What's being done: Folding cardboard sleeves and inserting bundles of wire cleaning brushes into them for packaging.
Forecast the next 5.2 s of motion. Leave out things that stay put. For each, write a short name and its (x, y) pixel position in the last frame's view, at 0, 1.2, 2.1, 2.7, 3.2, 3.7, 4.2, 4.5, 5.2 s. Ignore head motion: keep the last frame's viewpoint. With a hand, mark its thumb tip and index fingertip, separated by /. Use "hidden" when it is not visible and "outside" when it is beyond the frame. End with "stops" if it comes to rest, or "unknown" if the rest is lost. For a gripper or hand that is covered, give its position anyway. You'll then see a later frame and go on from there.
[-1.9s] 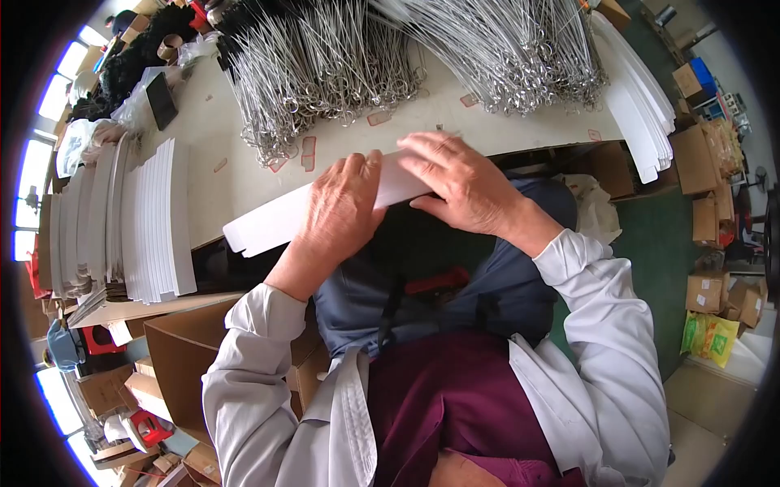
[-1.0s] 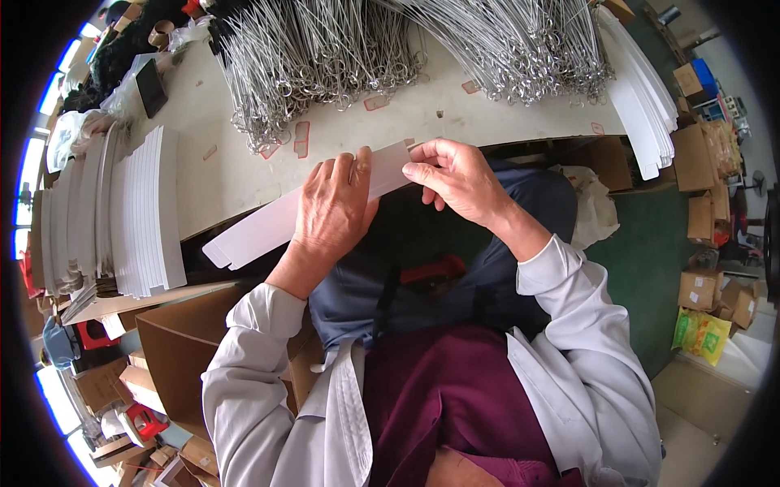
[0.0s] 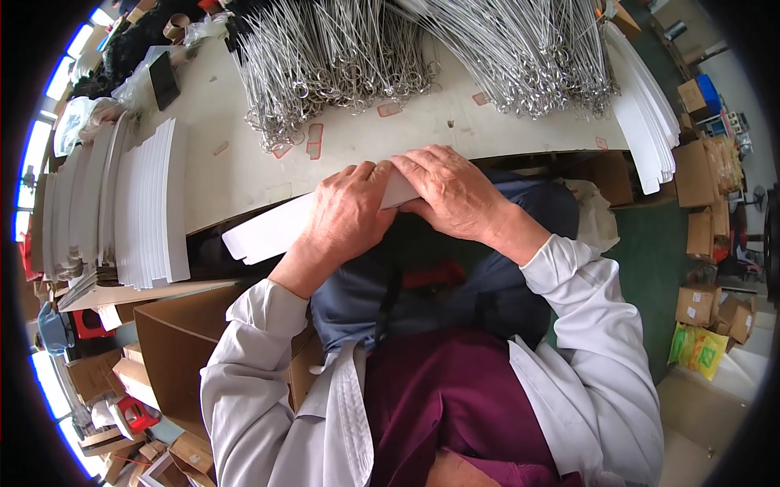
white cardboard sleeve: (335, 207) (351, 150) (356, 168) (360, 167) (343, 249) (352, 248) (364, 274) (372, 270) (387, 275)
left hand: (385, 208)/(385, 167) (349, 173)/(332, 137) (355, 191)/(340, 153) (275, 217)/(266, 175) (359, 261)/(346, 216) (389, 249)/(359, 220) (403, 263)/(381, 216) (403, 265)/(383, 224) (410, 270)/(391, 246)
right hand: (407, 202)/(398, 159) (407, 157)/(392, 125) (372, 199)/(358, 153) (433, 171)/(443, 118) (418, 200)/(398, 181) (404, 219)/(406, 188) (394, 245)/(404, 250) (396, 248)/(406, 255) (397, 258)/(397, 236)

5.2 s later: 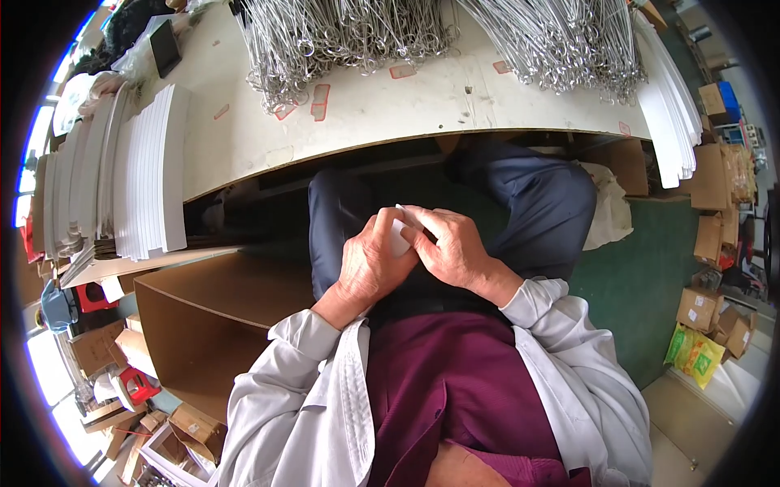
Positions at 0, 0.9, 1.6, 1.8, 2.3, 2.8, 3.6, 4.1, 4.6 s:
white cardboard sleeve: (392, 246) (390, 248) (390, 250) (387, 248) (380, 242) (239, 214) (196, 160) stops
left hand: (417, 242)/(399, 216) (416, 242)/(385, 213) (413, 243)/(387, 222) (412, 244)/(386, 220) (400, 239)/(377, 209) (256, 200)/(224, 188) (323, 134)/(308, 113) (372, 86)/(366, 79) (382, 62)/(388, 72)
right hand: (404, 229)/(406, 205) (398, 222)/(400, 220) (401, 220)/(407, 228) (396, 237)/(395, 215) (389, 233)/(385, 210) (429, 107)/(433, 99) (402, 61)/(414, 54) (397, 45)/(402, 57) (404, 36)/(394, 51)

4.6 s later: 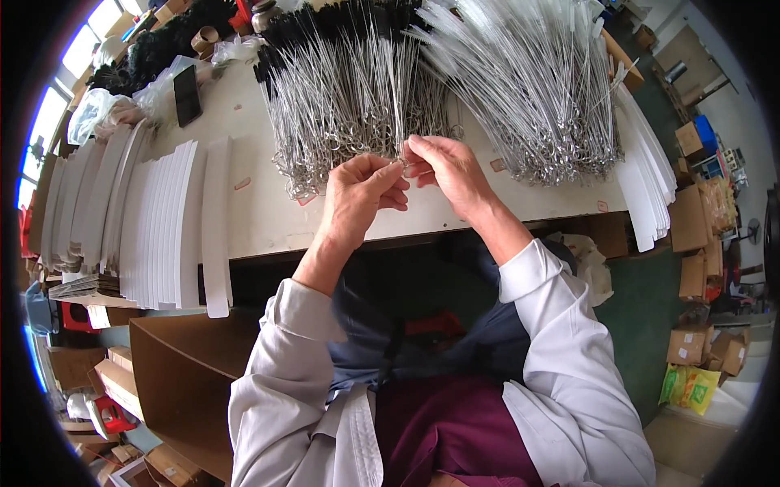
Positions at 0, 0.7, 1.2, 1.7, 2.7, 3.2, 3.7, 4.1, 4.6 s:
bunch of black-bristled wire brushes: (399, 97) (384, 97) (417, 103) (446, 109) (592, 172) (587, 157) (547, 95) (540, 88) (440, 198)
bunch of white-bristled wire brushes: hidden hidden hidden hidden (483, 93) (484, 70) (512, 2) outside (451, 218)
left hand: (396, 164)/(400, 172) (382, 181)/(386, 189) (411, 211)/(414, 214) (448, 122)/(450, 91) (536, 144)/(523, 135) (532, 125)/(523, 123) outside unknown
right hand: (415, 139)/(404, 150) (380, 104)/(367, 114) (410, 95)/(394, 103) (457, 112)/(444, 127) (598, 192)/(580, 195) (590, 154)/(572, 160) (546, 81)/(530, 91) (542, 83)/(527, 94) (457, 191)/(436, 216)

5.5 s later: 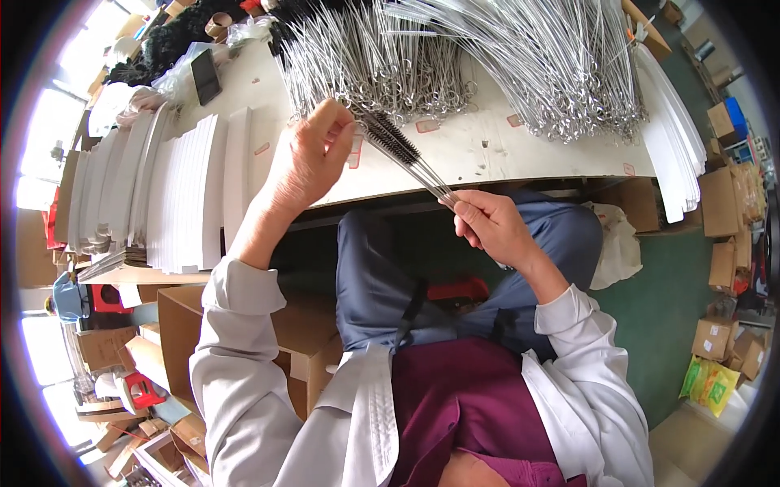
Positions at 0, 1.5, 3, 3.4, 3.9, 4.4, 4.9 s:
white cardboard sleeve: (235, 178) (235, 178) (208, 197) (238, 188) (242, 189) (252, 185) (287, 200)
bunch of black-bristled wire brushes: (429, 177) (410, 206) (398, 212) (374, 248) (374, 240) (367, 238) (375, 225)
bunch of white-bristled wire brushes: (412, 168) (395, 200) (389, 210) (371, 248) (372, 243) (376, 243) (381, 229)
left hand: (349, 127)/(346, 125) (343, 154)/(331, 127) (231, 196)/(241, 185) (246, 171)/(262, 157) (260, 174)/(275, 164) (273, 174)/(289, 166) (316, 191)/(331, 189)
right hand: (456, 206)/(440, 206) (444, 227)/(433, 230) (434, 240)/(426, 249) (425, 267)/(419, 275) (430, 257)/(427, 265) (436, 249)/(435, 259) (391, 232)/(401, 243)

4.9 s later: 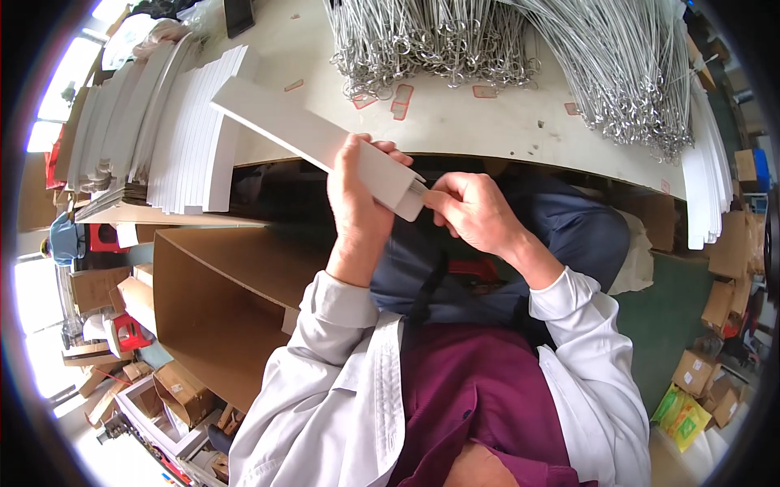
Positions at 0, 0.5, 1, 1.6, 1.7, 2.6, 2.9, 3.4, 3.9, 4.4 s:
white cardboard sleeve: (319, 142) (340, 143) (386, 179) (408, 230) (411, 233) (424, 255) (430, 251) (442, 252) stops
bunch of black-bristled wire brushes: (412, 186) (434, 180) (491, 192) (474, 193) (475, 192) hidden hidden hidden hidden hidden
bunch of white-bristled wire brushes: (418, 191) (438, 185) hidden hidden hidden hidden hidden hidden hidden hidden
left hand: (354, 138)/(369, 138) (357, 132)/(381, 132) (419, 247)/(427, 213) (423, 239)/(421, 195) (426, 243)/(420, 201) (450, 258)/(439, 201) (461, 253)/(451, 197) (459, 258)/(462, 212) (462, 254)/(445, 211) (458, 253)/(448, 215)
right hand: (429, 196)/(436, 210) (446, 190)/(451, 182) (460, 200)/(467, 196) (496, 196)/(487, 188) (495, 192)/(488, 183) (476, 231)/(455, 216) (482, 225)/(463, 210) (473, 226)/(470, 207) (460, 224)/(459, 220) (467, 217)/(467, 224)

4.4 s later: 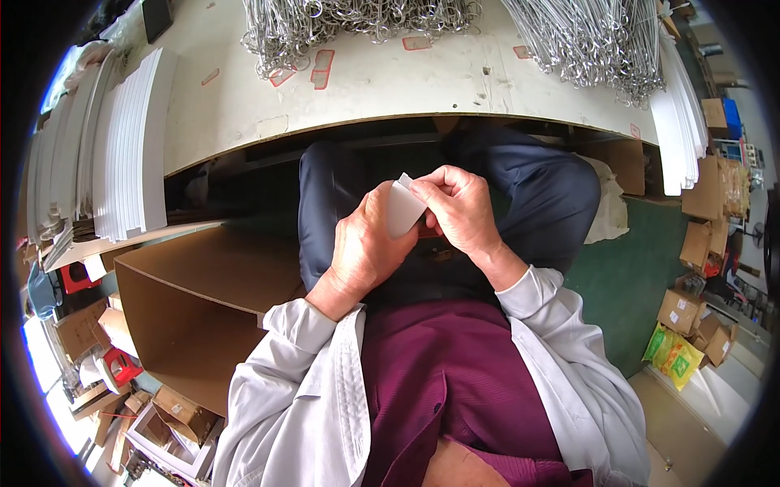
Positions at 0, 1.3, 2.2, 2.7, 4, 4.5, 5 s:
white cardboard sleeve: (394, 222) (351, 245) (152, 125) (162, 125) stops
white cardboard sleeve: hidden hidden hidden (703, 133) (681, 119) (722, 122) (397, 88)
left hand: (411, 223)/(393, 184) (387, 233)/(370, 202) (171, 97)/(158, 83) (247, 91)/(237, 78) (242, 97)/(236, 87) (236, 104)/(236, 99) (395, 139)/(398, 72)
right hand: (414, 183)/(415, 191) (405, 186)/(400, 162) (436, 83)/(433, 81) (611, 138)/(615, 142) (672, 168)/(689, 163) (690, 138)/(698, 132) (465, 136)/(462, 88)

